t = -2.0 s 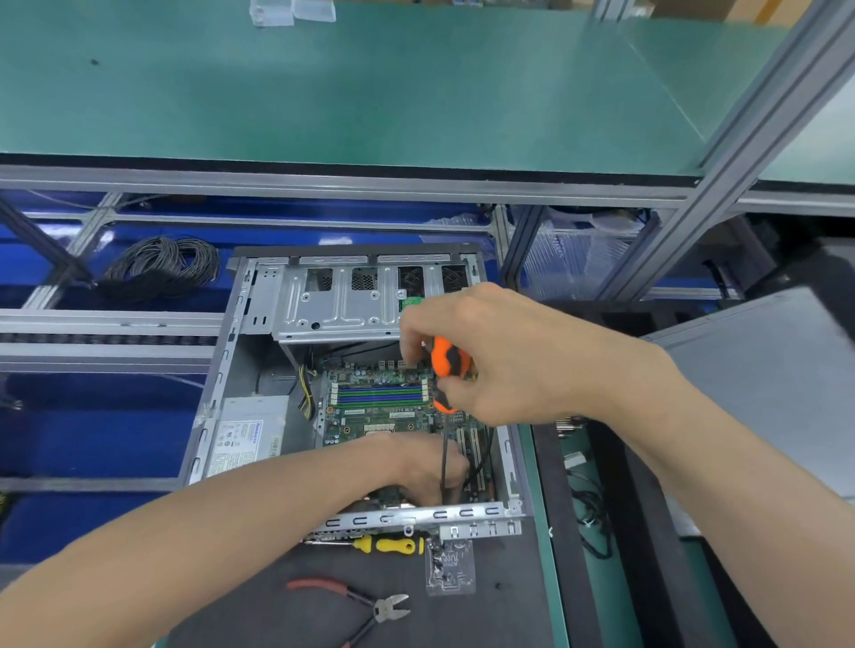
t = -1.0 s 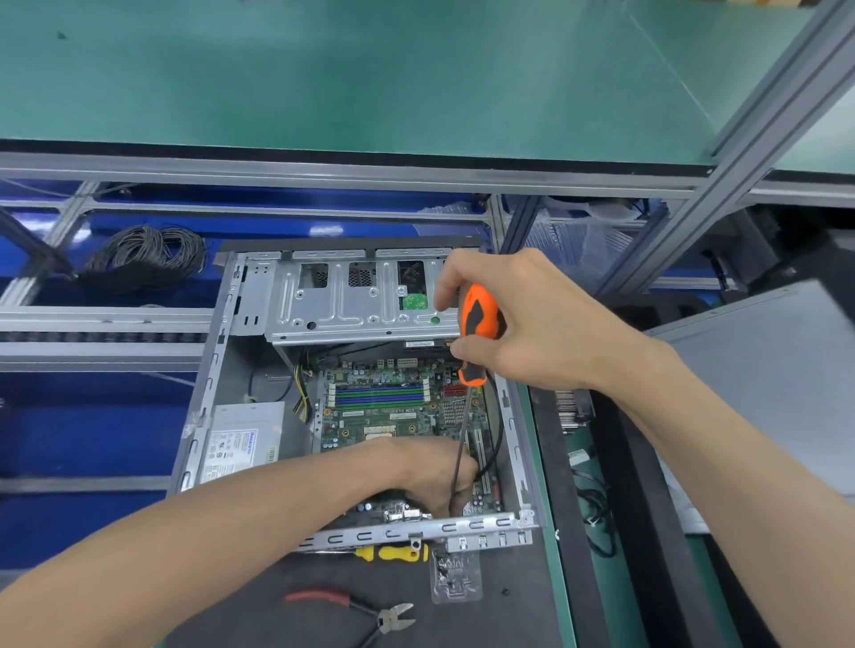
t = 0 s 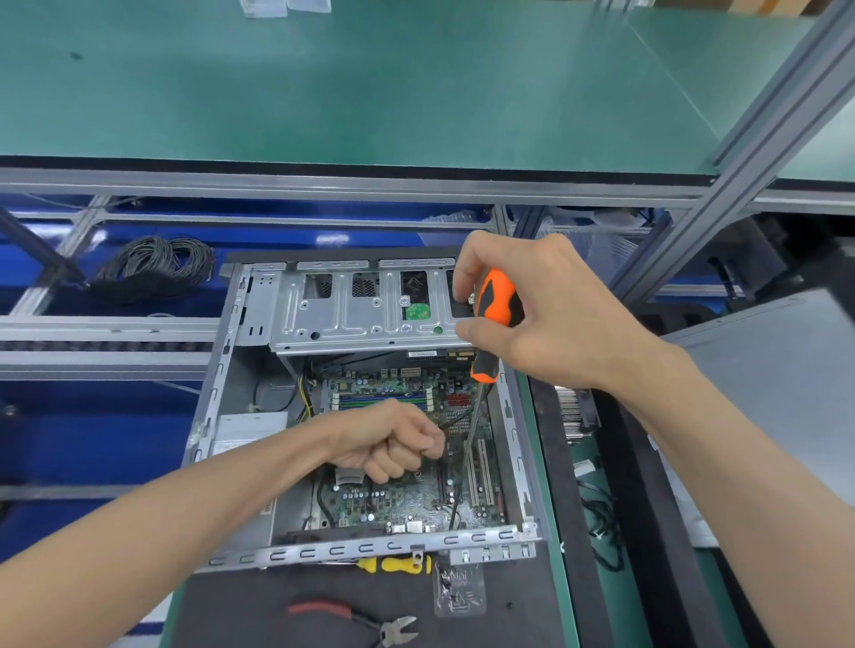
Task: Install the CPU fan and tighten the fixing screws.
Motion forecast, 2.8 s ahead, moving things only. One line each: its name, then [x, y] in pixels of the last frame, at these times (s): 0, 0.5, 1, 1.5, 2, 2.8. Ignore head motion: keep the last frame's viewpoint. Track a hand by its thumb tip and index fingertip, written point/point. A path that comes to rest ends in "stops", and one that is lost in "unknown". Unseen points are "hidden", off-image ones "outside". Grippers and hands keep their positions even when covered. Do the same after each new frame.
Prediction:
orange and black long screwdriver: [493, 323] [480, 309] [432, 314] [455, 367] [471, 371] [473, 375]
left hand: [433, 446]/[420, 444] [455, 449]/[473, 448] [490, 453]/[490, 458] [490, 499]/[492, 491] [487, 505]/[485, 493] [486, 501]/[486, 504]
right hand: [460, 323]/[466, 295] [451, 304]/[458, 280] [384, 343]/[416, 356] [403, 364]/[454, 387] [416, 361]/[458, 385] [410, 342]/[446, 346]

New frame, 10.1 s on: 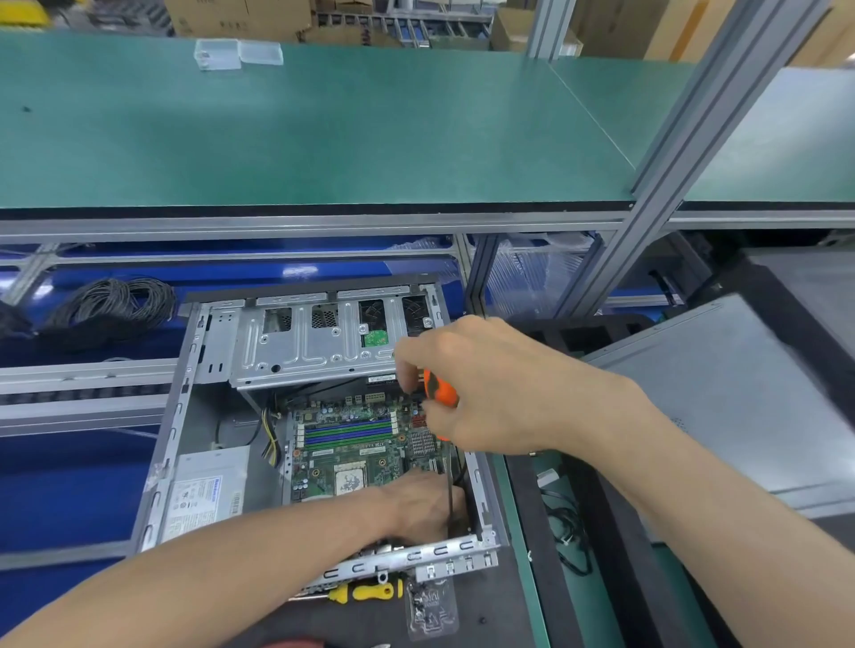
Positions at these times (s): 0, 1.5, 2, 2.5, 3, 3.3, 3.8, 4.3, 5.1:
orange and black long screwdriver: [441, 394] [440, 276] [413, 311] [332, 324] [236, 350] [222, 374] [199, 382] [179, 389] [177, 451]
left hand: [445, 518]/[442, 514] [346, 442]/[339, 436] [323, 427]/[321, 422] [293, 400]/[324, 368] [286, 433]/[297, 433] [277, 453]/[277, 450] [267, 480]/[262, 470] [272, 477]/[260, 476] [278, 508]/[252, 498]
right hand: [427, 404]/[409, 387] [427, 270]/[441, 251] [403, 311]/[412, 291] [316, 324]/[321, 300] [156, 377]/[181, 332] [140, 411]/[186, 371] [154, 423]/[185, 408] [150, 433]/[171, 421] [169, 486]/[178, 470]

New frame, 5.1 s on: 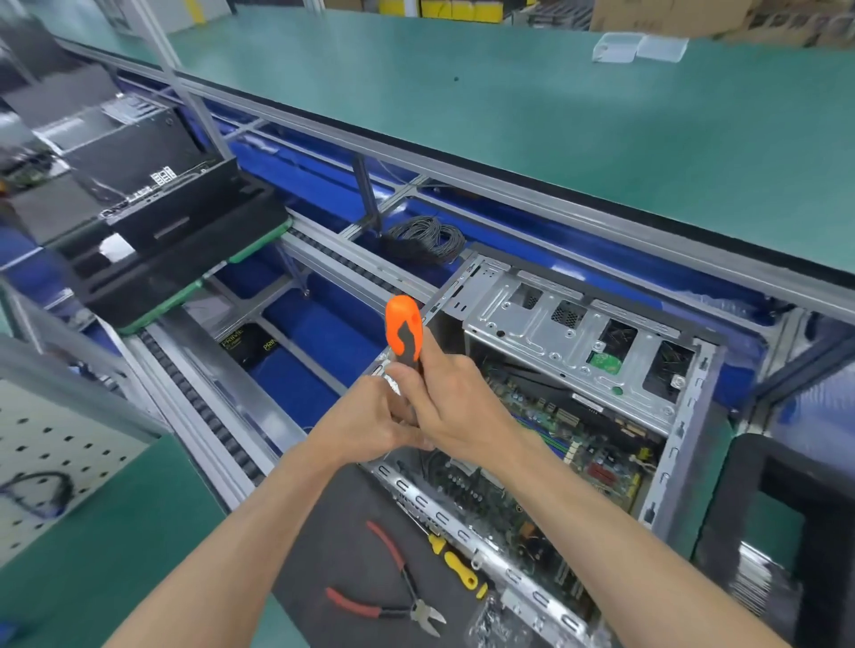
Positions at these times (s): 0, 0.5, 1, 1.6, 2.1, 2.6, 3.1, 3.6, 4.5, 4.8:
orange and black long screwdriver: [406, 343] [398, 344] [398, 347] [402, 350] [409, 382] [391, 368] [396, 361] [410, 376] [397, 357] [409, 385]
left hand: [438, 436]/[426, 415] [432, 434]/[422, 416] [432, 436]/[421, 418] [437, 447]/[431, 404] [436, 442]/[435, 443] [429, 453]/[420, 459] [432, 449]/[426, 444] [429, 435]/[430, 428] [427, 444]/[426, 440] [428, 441]/[428, 437]
right hand: [391, 360]/[400, 355] [383, 360]/[394, 357] [383, 362]/[392, 355] [361, 355]/[390, 329] [354, 327]/[398, 317] [372, 355]/[370, 341] [377, 388]/[357, 355] [358, 347]/[401, 328] [381, 359]/[372, 353] [363, 348]/[393, 332]

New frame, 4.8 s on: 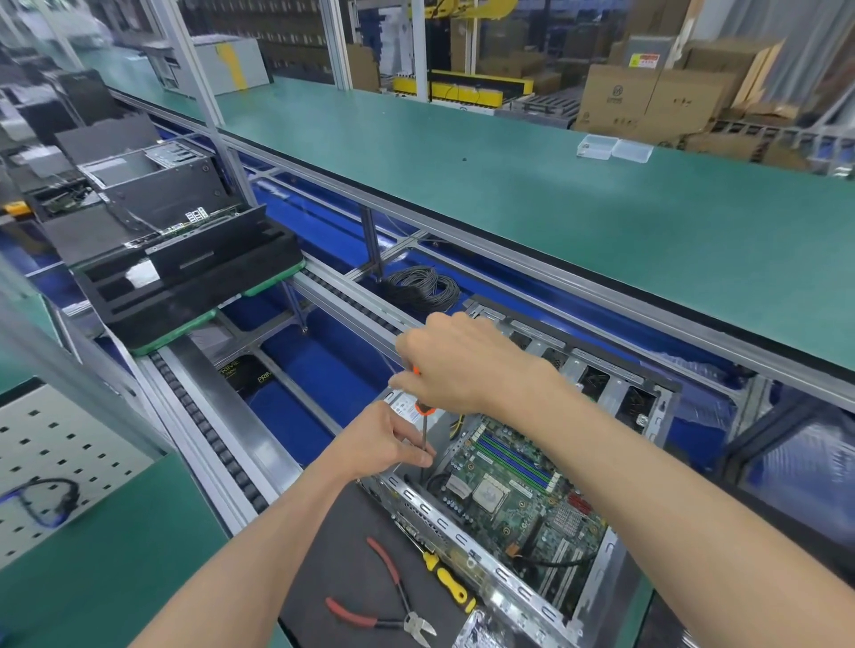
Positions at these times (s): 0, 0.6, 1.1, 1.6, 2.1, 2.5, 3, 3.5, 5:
orange and black long screwdriver: [423, 404] [421, 377] [423, 403] [412, 386] [413, 388] [417, 385] [421, 367] [441, 302] [409, 307]
left hand: [433, 456]/[433, 452] [437, 459]/[434, 452] [435, 458]/[434, 454] [438, 462]/[433, 455] [436, 465]/[432, 457] [437, 462]/[433, 455] [437, 462]/[435, 457] [435, 458]/[440, 443] [500, 385]/[496, 397]
right hand: [395, 368]/[418, 358] [411, 384]/[396, 366] [385, 364]/[421, 355] [397, 377]/[402, 369] [416, 398]/[391, 384] [418, 393]/[393, 375] [418, 371]/[401, 350] [432, 307]/[423, 280] [430, 324]/[416, 298]

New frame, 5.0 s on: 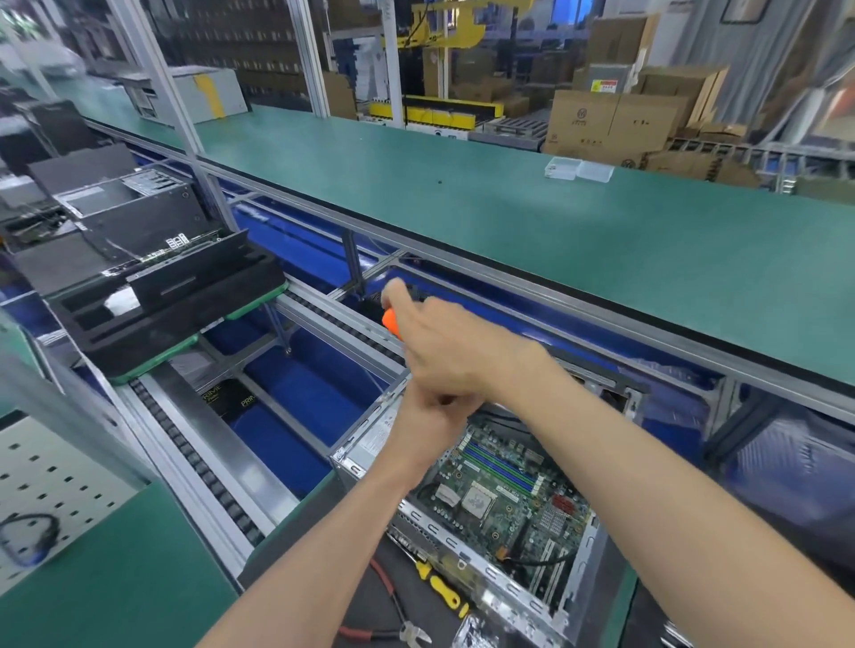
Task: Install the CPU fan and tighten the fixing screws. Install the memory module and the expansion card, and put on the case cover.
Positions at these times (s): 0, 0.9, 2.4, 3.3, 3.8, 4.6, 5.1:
orange and black long screwdriver: [393, 323] [370, 478] [365, 537] stops
left hand: [479, 392]/[477, 403] [351, 440]/[356, 468] [469, 641]/outside [460, 618]/[453, 635] [469, 614]/[504, 625] [464, 626]/[475, 639] outside
right hand: [413, 338]/[399, 315] [404, 500]/[427, 495] outside outside outside outside outside

